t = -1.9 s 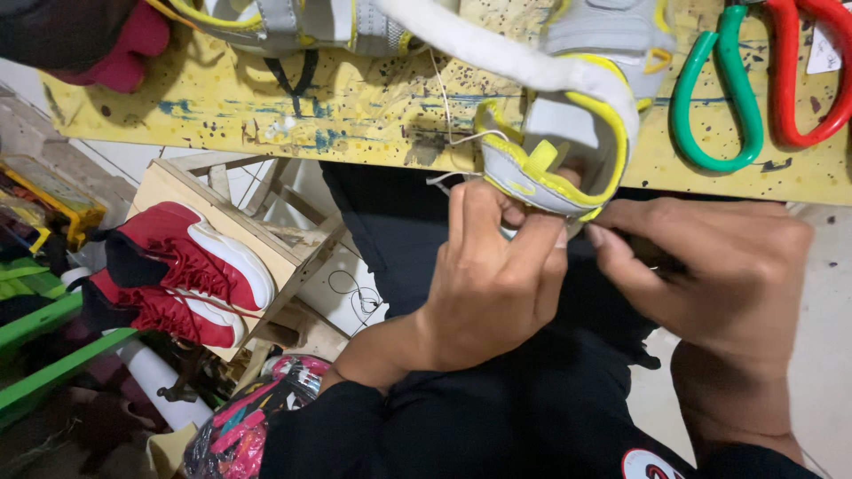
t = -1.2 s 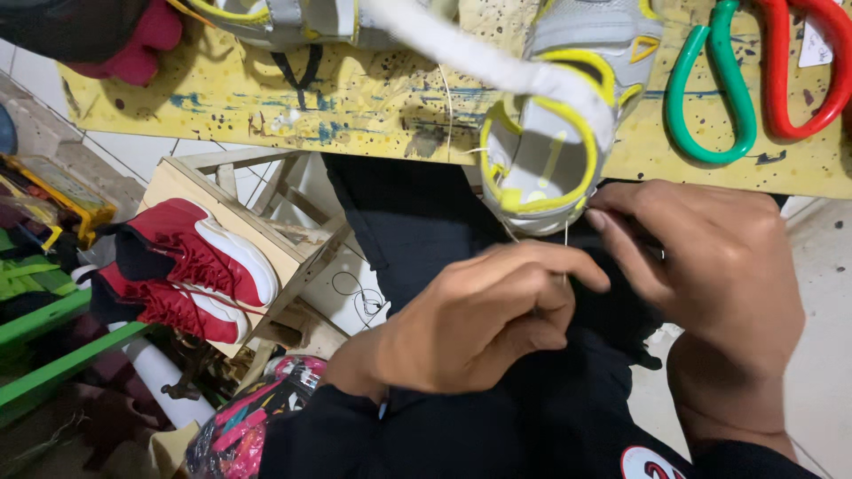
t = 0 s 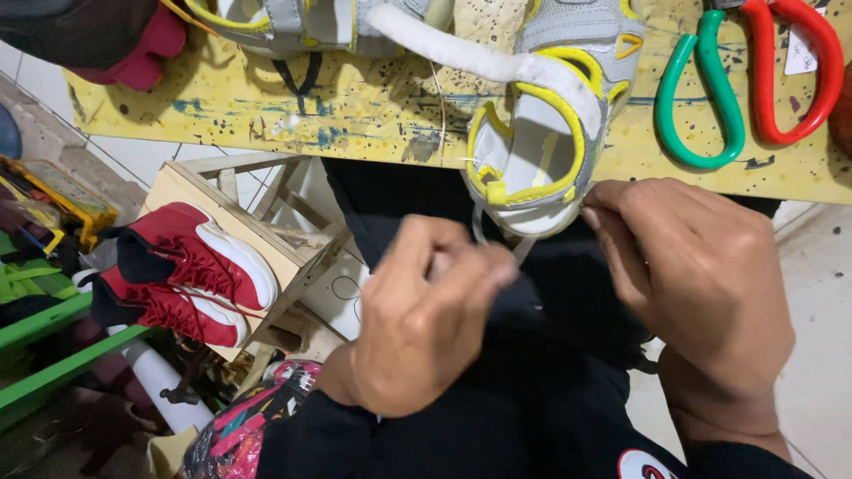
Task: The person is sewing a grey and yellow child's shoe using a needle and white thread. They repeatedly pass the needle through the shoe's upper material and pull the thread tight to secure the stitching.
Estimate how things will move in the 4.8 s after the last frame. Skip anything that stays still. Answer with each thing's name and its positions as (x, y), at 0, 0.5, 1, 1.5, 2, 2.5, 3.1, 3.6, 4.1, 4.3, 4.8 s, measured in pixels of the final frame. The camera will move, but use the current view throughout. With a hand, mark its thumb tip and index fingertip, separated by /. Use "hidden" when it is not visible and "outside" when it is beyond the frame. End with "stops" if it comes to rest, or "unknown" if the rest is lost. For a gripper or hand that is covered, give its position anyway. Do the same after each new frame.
grey and yellow child's sandal: (559, 113) (565, 111) (564, 113) (587, 108) (594, 112) (605, 118) (568, 117) (572, 117) (579, 119) (565, 117) (538, 117)
white thread: (482, 229) (452, 209) (455, 150) (457, 134) (649, 254) (658, 252) (562, 252) (636, 209) (623, 223) (588, 212) (509, 230)
dark-handled sewing needle (awl): hidden hidden hidden hidden (744, 266) (669, 291) (665, 330) (700, 335) (770, 344) (635, 257) (626, 264)
left hand: (490, 263)/(504, 262) (534, 216)/(554, 206) (542, 226)/(555, 213) (591, 227)/(567, 208) (592, 230)/(538, 203) (537, 228)/(549, 214) (498, 218)/(534, 197) (512, 234)/(543, 204) (525, 243)/(553, 212) (523, 242)/(545, 208) (426, 243)/(440, 264)
right hand: (592, 203)/(601, 205) (593, 208)/(601, 214) (607, 204)/(611, 215) (626, 199)/(608, 212) (746, 292)/(725, 294) (709, 263)/(707, 267) (615, 350)/(607, 266) (653, 271)/(735, 217) (650, 274)/(727, 213) (543, 229)/(634, 160) (566, 209)/(611, 166)

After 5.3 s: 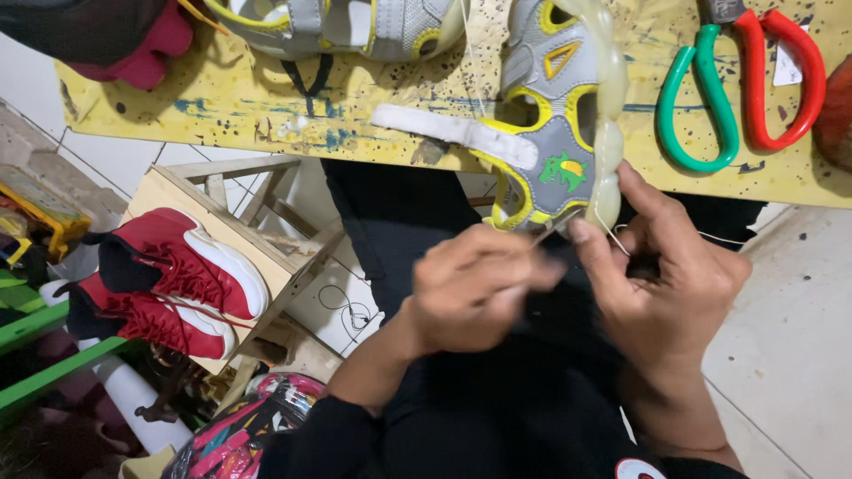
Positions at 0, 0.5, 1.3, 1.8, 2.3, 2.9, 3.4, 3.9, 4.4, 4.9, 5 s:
grey and yellow child's sandal: (559, 120) (593, 117) (616, 113) (599, 104) (587, 105) (589, 104) (596, 101) (626, 112) (614, 117) stops
white thread: (606, 232) (579, 213) (606, 204) (585, 187) (584, 190) (619, 187) (614, 188) (692, 206) stops
dark-handled sewing needle (awl): (642, 266) hidden hidden hidden hidden hidden (659, 258) (762, 279) (680, 300) (686, 295) (689, 296)
left hand: (509, 265)/(538, 262) (573, 226)/(589, 207) (585, 214)/(606, 204) (574, 202)/(587, 194) (557, 191)/(584, 196) (518, 221)/(525, 218) (563, 228)/(552, 210) (585, 222)/(575, 209) (584, 224)/(572, 211) (589, 227)/(574, 214) (592, 227)/(576, 214)
right hand: (586, 214)/(630, 167) (573, 250)/(613, 201) (586, 229)/(637, 220) (571, 214)/(629, 194) (565, 218)/(628, 193) (553, 218)/(632, 197) (575, 213)/(632, 198) (794, 242)/(812, 205) (633, 249)/(626, 223) (637, 249)/(625, 229) (640, 249)/(627, 229)

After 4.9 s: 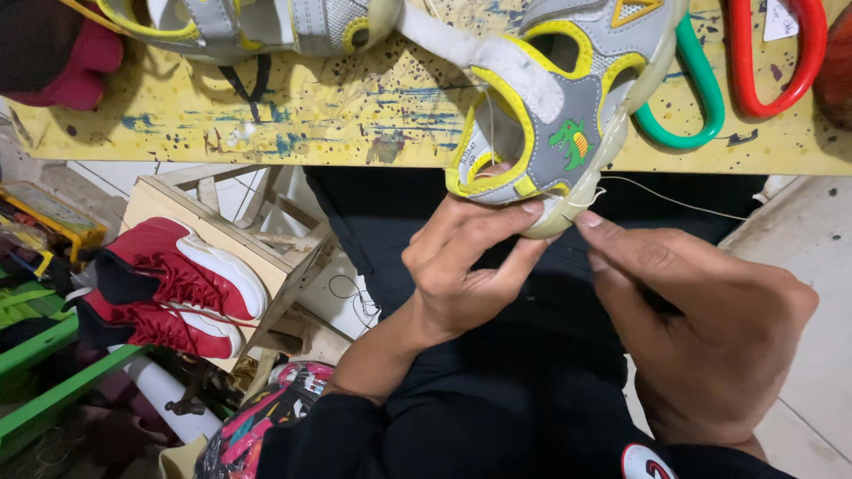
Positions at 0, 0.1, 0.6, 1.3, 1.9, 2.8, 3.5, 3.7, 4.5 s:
grey and yellow child's sandal: (567, 101) (568, 102) (573, 105) (583, 109) (592, 105) (596, 102) (588, 98) stops
white thread: (652, 192) (652, 192) (652, 192) (509, 186) (526, 188) (531, 183) (475, 99) (478, 104) (488, 157)
dark-handled sewing needle (awl): (652, 295) (655, 296) (662, 298) (668, 292) (667, 265) (658, 257) (668, 258) (661, 257) hidden
left hand: (553, 220)/(530, 209) (556, 220)/(533, 209) (553, 221)/(541, 211) (562, 217)/(559, 220) (566, 217)/(575, 221) (561, 221)/(581, 216) (547, 216)/(587, 194) (538, 205)/(540, 227) (575, 215)/(581, 222)
right hand: (600, 245)/(585, 224) (603, 244)/(586, 224) (604, 242)/(587, 226) (615, 239)/(596, 228) (614, 225)/(605, 221) (606, 218)/(617, 220) (618, 209)/(625, 214) (610, 211)/(613, 216) (625, 221)/(623, 227)

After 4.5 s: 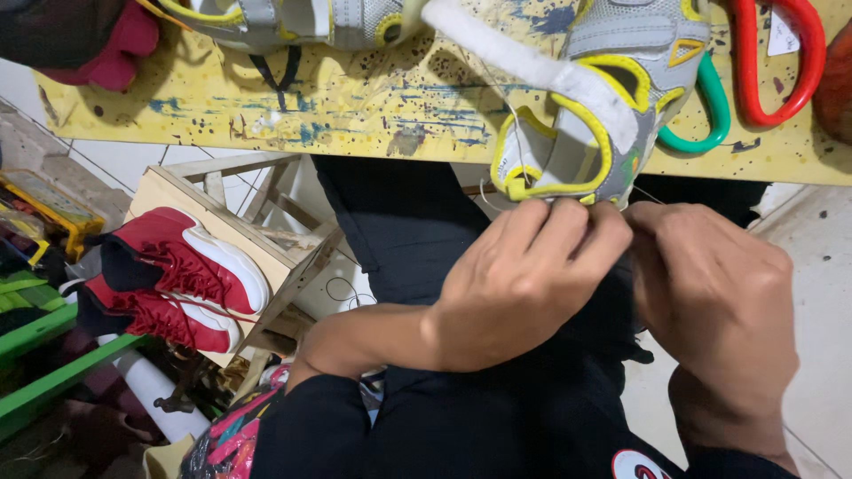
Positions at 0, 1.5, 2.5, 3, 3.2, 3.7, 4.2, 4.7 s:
grey and yellow child's sandal: (606, 96) (599, 93) (616, 94) (587, 87) (585, 86) (620, 102) (553, 91) (548, 88)
white thread: (516, 140) (653, 235) (573, 233) (624, 195) (643, 196) (641, 203) (589, 202) (464, 210)
dark-handled sewing needle (awl): hidden (661, 271) (643, 307) (768, 303) (802, 303) (703, 294) hidden hidden
left hand: (593, 200)/(598, 209) (532, 199)/(562, 180) (528, 191)/(562, 178) (508, 196)/(543, 175) (509, 195)/(540, 172) (537, 204)/(560, 190) (485, 224)/(515, 201) (369, 234)/(373, 255)
right hand: (636, 215)/(634, 221) (698, 250)/(691, 253) (575, 296)/(597, 230) (595, 266)/(692, 202) (772, 260)/(806, 292) (648, 254)/(720, 196) (553, 187)/(618, 129) (565, 191)/(593, 234)

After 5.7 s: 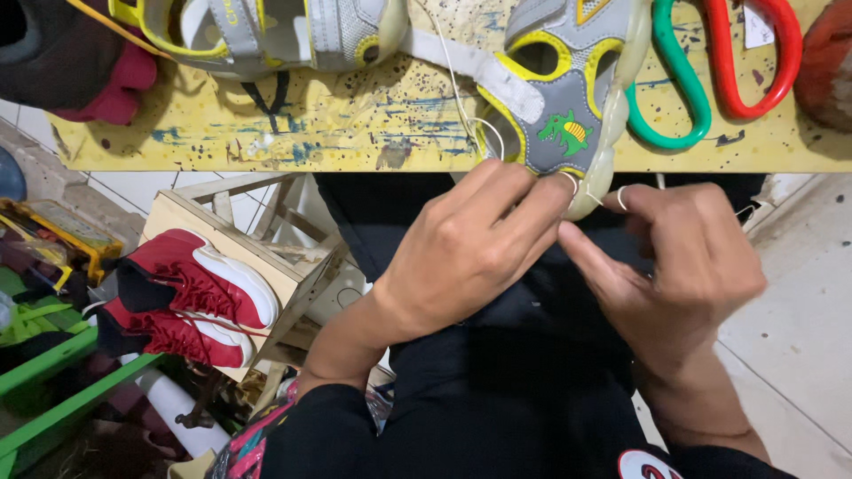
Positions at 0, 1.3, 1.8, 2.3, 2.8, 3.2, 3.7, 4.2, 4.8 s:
grey and yellow child's sandal: (564, 96) (547, 86) (543, 107) (556, 91) (565, 61) (575, 63) (578, 77) (581, 78) (585, 77)
white thread: (586, 194) (574, 181) (532, 166) (593, 180) (424, 110) stops
dark-handled sewing needle (awl): hidden hidden hidden hidden hidden hidden (651, 260) (660, 258) (672, 254)
left hand: (564, 193)/(552, 202) (547, 183)/(547, 175) (540, 204)/(534, 188) (544, 231)/(534, 210) (561, 182)/(537, 165) (562, 179)/(539, 165) (571, 173)/(555, 164) (574, 171)/(561, 164) (580, 171)/(570, 166)
right hand: (556, 216)/(619, 203) (554, 181)/(596, 196) (546, 197)/(592, 200) (589, 195)/(605, 184) (704, 217)/(730, 177) (618, 242)/(601, 191) (612, 203)/(601, 190) (615, 203)/(604, 187) (625, 202)/(613, 188)

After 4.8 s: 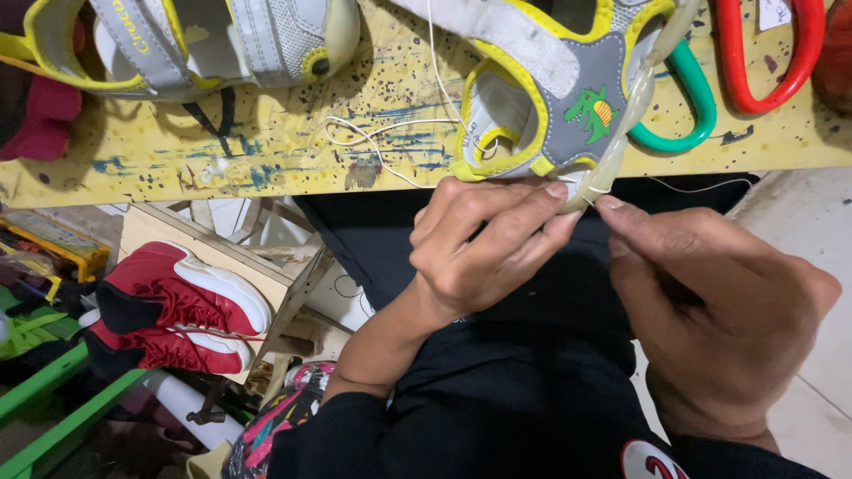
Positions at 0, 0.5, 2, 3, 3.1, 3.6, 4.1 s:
grey and yellow child's sandal: (572, 87) (589, 82) (583, 90) (589, 86) (581, 84) (584, 95) (592, 81)
white thread: (393, 126) (393, 126) (393, 126) (438, 181) (432, 173) (436, 182) (458, 140)
dark-handled sewing needle (awl): (676, 287) (691, 263) (694, 238) (703, 234) (698, 232) (681, 249) (675, 244)
left hand: (571, 192)/(559, 192) (584, 190)/(585, 194) (584, 194)/(582, 201) (565, 227)/(558, 256) (574, 229)/(576, 247) (577, 260)/(562, 268) (589, 193)/(583, 215)
right hand: (622, 225)/(608, 212) (641, 210)/(622, 195) (615, 192)/(630, 190) (640, 190)/(647, 183) (638, 188)/(643, 184) (630, 197)/(631, 197) (638, 195)/(644, 192)

